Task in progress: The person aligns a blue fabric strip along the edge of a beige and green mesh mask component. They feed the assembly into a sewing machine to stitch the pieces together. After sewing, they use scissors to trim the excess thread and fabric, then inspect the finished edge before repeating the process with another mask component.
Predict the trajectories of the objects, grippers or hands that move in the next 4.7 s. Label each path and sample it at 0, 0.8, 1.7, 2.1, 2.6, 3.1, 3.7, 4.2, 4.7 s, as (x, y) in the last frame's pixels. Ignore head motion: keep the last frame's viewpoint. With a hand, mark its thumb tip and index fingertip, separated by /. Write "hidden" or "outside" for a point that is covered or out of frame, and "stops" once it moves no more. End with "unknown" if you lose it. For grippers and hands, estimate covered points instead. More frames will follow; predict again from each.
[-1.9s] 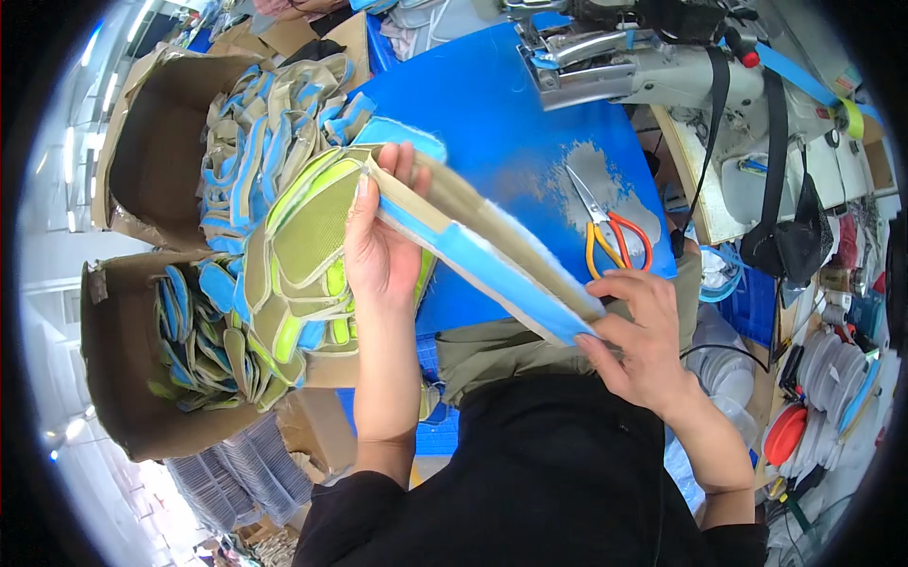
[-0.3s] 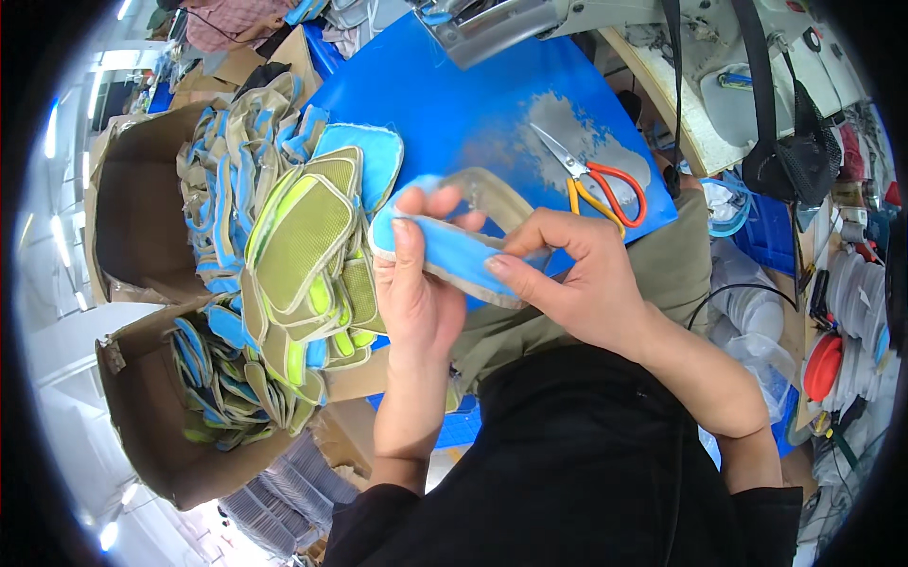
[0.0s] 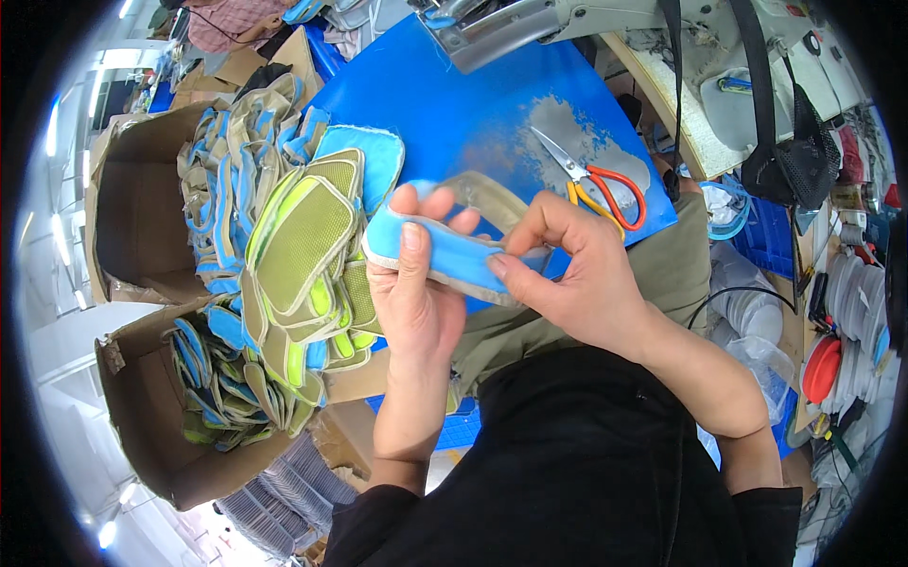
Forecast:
blue and beige fabric loop with zipper: (454, 248) (442, 241) (431, 238) (432, 237) (438, 240) (444, 237) (454, 249) (447, 237) (484, 259)
left hand: (407, 235)/(401, 187) (456, 229)/(393, 171) (431, 230)/(363, 171) (447, 232)/(367, 171) (463, 236)/(391, 164) (471, 234)/(403, 163) (455, 234)/(430, 172) (471, 225)/(411, 165) (274, 245)/(272, 242)
right hand: (499, 267)/(513, 252) (496, 257)/(506, 244) (504, 260)/(516, 251) (503, 257)/(527, 246) (484, 256)/(499, 247) (485, 251)/(498, 250) (479, 255)/(502, 254) (501, 246)/(516, 238) (534, 281)/(534, 276)

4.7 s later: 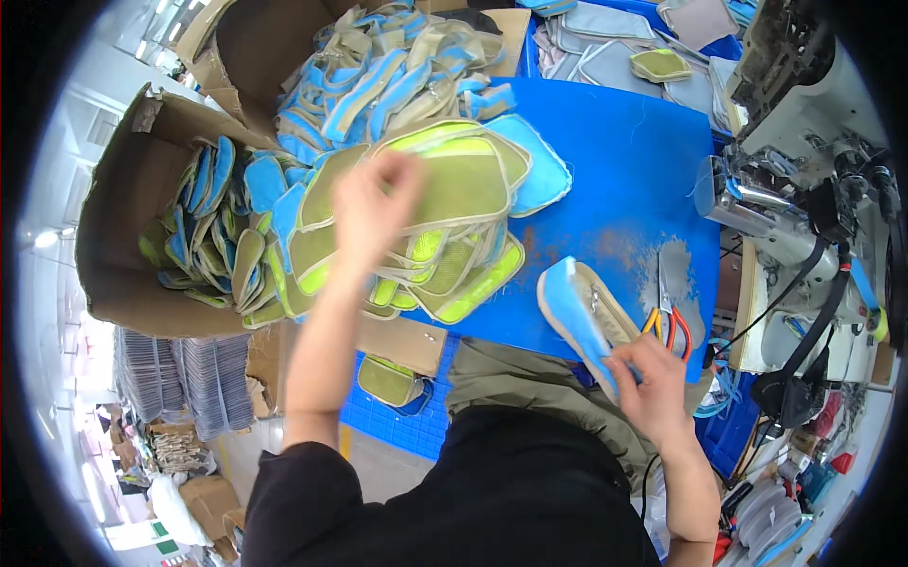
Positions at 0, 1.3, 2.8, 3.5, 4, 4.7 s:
blue and beige fabric loop with zipper: (589, 323) (597, 342) (630, 327) (634, 340) stops
green mesh panel with blue backing: (443, 187) (546, 146) (651, 273) (651, 302) (640, 315) (646, 310)
left hand: (420, 169)/(415, 164) (507, 121)/(514, 109) (630, 307)/(613, 292) (627, 303)/(617, 297) (614, 315)/(595, 313) (621, 311)/(609, 311)
right hand: (613, 362)/(618, 360) (602, 393)/(599, 384) (665, 335)/(673, 328) (667, 346)/(678, 344) (667, 351)/(683, 355) (671, 349)/(686, 341)

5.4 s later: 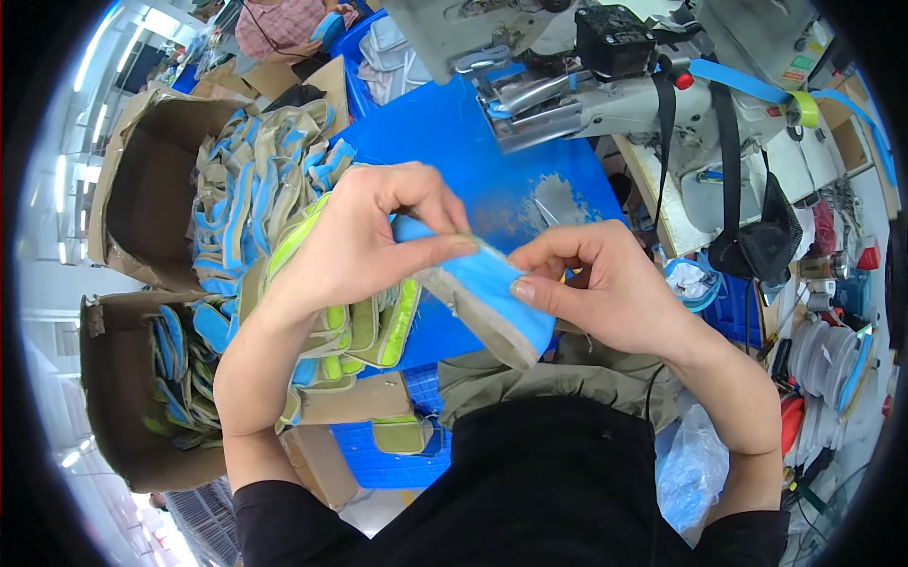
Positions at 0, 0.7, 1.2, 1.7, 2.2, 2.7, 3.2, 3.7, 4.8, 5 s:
blue and beige fabric loop with zipper: (480, 293) (485, 285) (490, 285) (474, 265) (461, 188) (465, 170) (476, 160) (490, 220) (509, 221) (506, 214)
green mesh panel with blue backing: (497, 252) (479, 228) (486, 211) (543, 281) (537, 221) (515, 206) (527, 197) (540, 212) (554, 210) (553, 218)
left hand: (463, 252)/(435, 244) (462, 254)/(435, 244) (464, 251)/(439, 239) (459, 211)/(433, 194) (461, 117)/(464, 84) (446, 89)/(453, 65) (429, 84)/(410, 65) (550, 329)/(571, 322) (559, 332)/(589, 321) (553, 337)/(587, 322)
right hand: (522, 292)/(515, 282) (528, 290)/(519, 268) (528, 285)/(519, 263) (512, 253)/(499, 241) (511, 158)/(495, 160) (505, 133)/(501, 137) (520, 128)/(519, 130) (544, 231)/(540, 220) (527, 141)/(513, 158) (519, 149)/(509, 163)

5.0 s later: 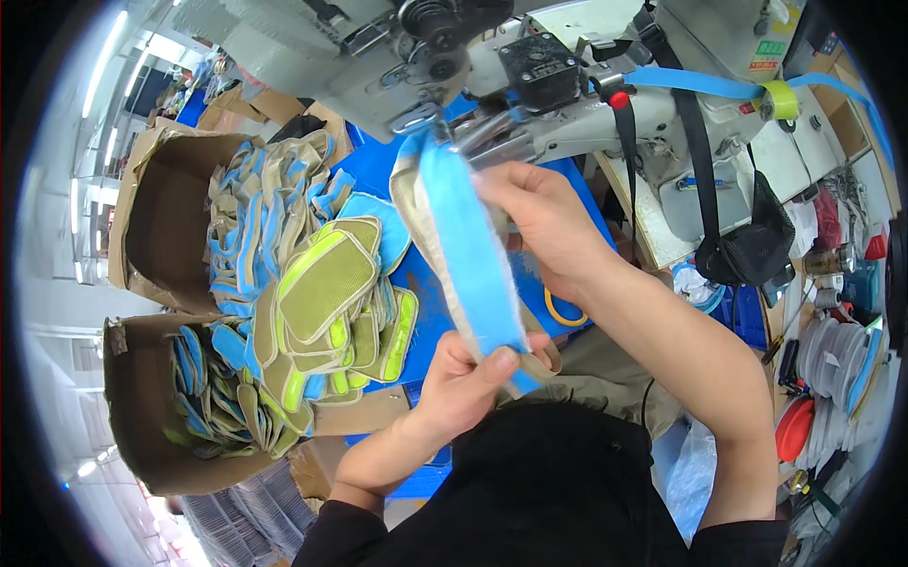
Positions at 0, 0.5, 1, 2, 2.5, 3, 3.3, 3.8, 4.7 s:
blue and beige fabric loop with zipper: (463, 248) (465, 249) (463, 243) (456, 245) (448, 226) (458, 219) (457, 215) (430, 207) (443, 200)
green mesh panel with blue backing: (506, 248) (496, 233) (503, 225) (488, 218) (477, 200) (470, 196) (465, 194) (458, 191) (468, 232)
left hand: (505, 358)/(542, 343) (522, 354)/(546, 340) (445, 288)/(485, 296) (444, 217)/(435, 186) (459, 219)/(446, 198) (472, 242)/(479, 206) (459, 216)/(468, 183) (446, 203)/(425, 179) (459, 206)/(457, 187)
right hand: (475, 186)/(471, 197) (500, 262)/(513, 231) (514, 295)/(519, 317) (486, 318)/(510, 333) (474, 228)/(474, 210) (494, 249)/(494, 233) (484, 225)/(482, 211) (459, 207)/(476, 181) (466, 190)/(475, 173)

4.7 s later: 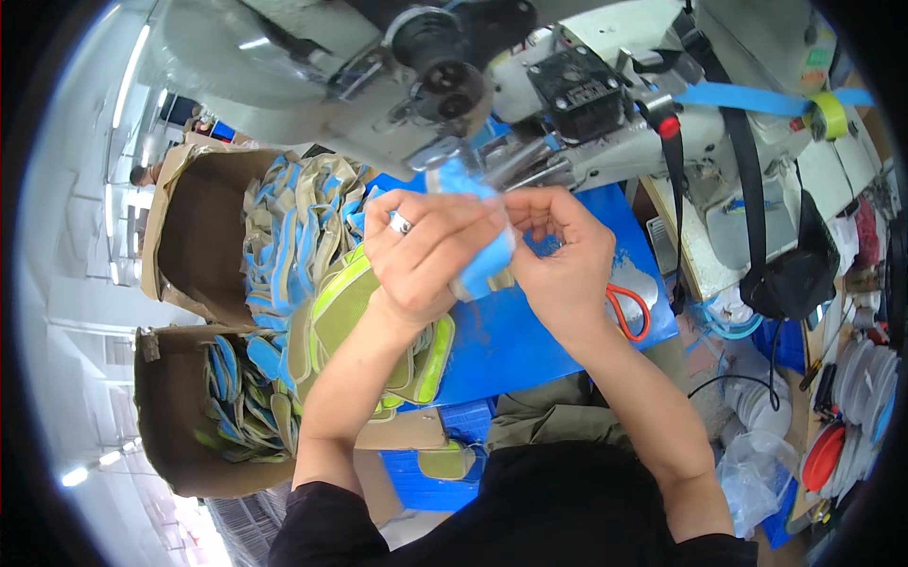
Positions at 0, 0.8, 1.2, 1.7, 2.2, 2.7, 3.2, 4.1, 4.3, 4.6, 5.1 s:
blue and beige fabric loop with zipper: (475, 234) (453, 275) (448, 265) (491, 249) (503, 261) (489, 263) (471, 279) (460, 282) (459, 284) (445, 282) (461, 279)
green mesh panel with blue backing: (502, 269) (487, 241) (485, 230) (498, 237) (511, 243) (524, 250) (509, 265) (507, 265) (508, 260) (507, 270) (508, 262)
left hand: (493, 242)/(490, 222) (447, 224)/(419, 220) (457, 230)/(425, 221) (495, 270)/(500, 253) (488, 240)/(496, 223) (493, 255)/(491, 219) (483, 268)/(487, 227) (478, 255)/(483, 227) (480, 272)/(491, 227) (473, 277)/(480, 235) (491, 259)/(485, 221)
right hand: (501, 221)/(510, 204) (494, 276)/(499, 278) (476, 234)/(505, 214) (510, 247)/(513, 219) (510, 238)/(508, 219) (504, 253)/(502, 230) (505, 279)/(503, 244) (500, 277)/(505, 255) (502, 279)/(509, 251) (505, 276)/(505, 248) (509, 272)/(510, 249)

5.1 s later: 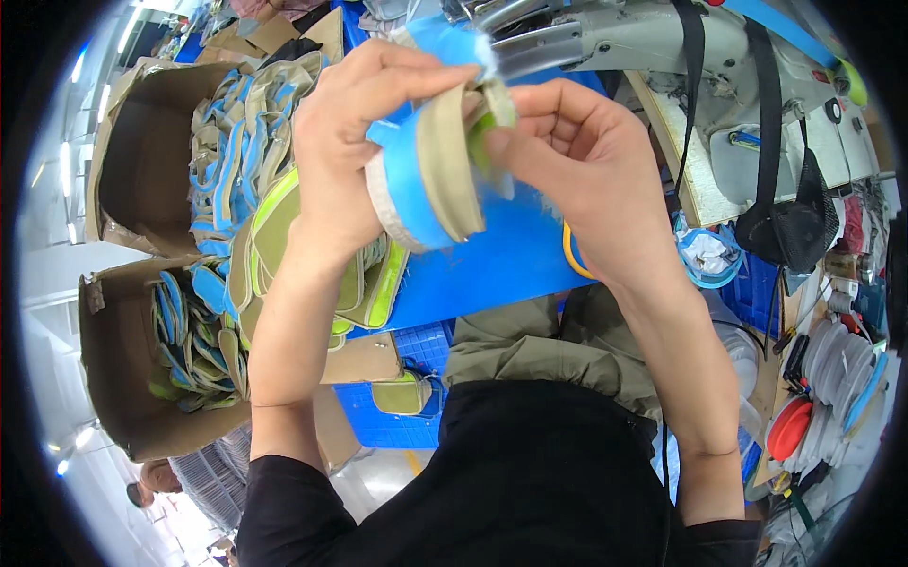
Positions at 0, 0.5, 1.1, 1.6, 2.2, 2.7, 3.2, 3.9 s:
blue and beige fabric loop with zipper: (428, 149) (457, 130) (467, 128) (467, 119) (462, 117) (415, 115) (425, 128) (461, 112)
green mesh panel with blue backing: (492, 130) (507, 112) hidden hidden hidden (484, 105) (487, 103) hidden
left hand: (470, 126)/(467, 75) (465, 129)/(474, 91) (472, 125)/(481, 86) (464, 117)/(479, 68) (459, 114)/(474, 56) (441, 102)/(450, 56) (460, 119)/(466, 57) (456, 113)/(472, 49)
right hand: (494, 141)/(494, 118) (496, 126)/(491, 100) (505, 137)/(492, 118) (501, 117)/(484, 99) (490, 106)/(478, 85) (480, 105)/(474, 97) (483, 106)/(473, 93) (489, 91)/(478, 73)

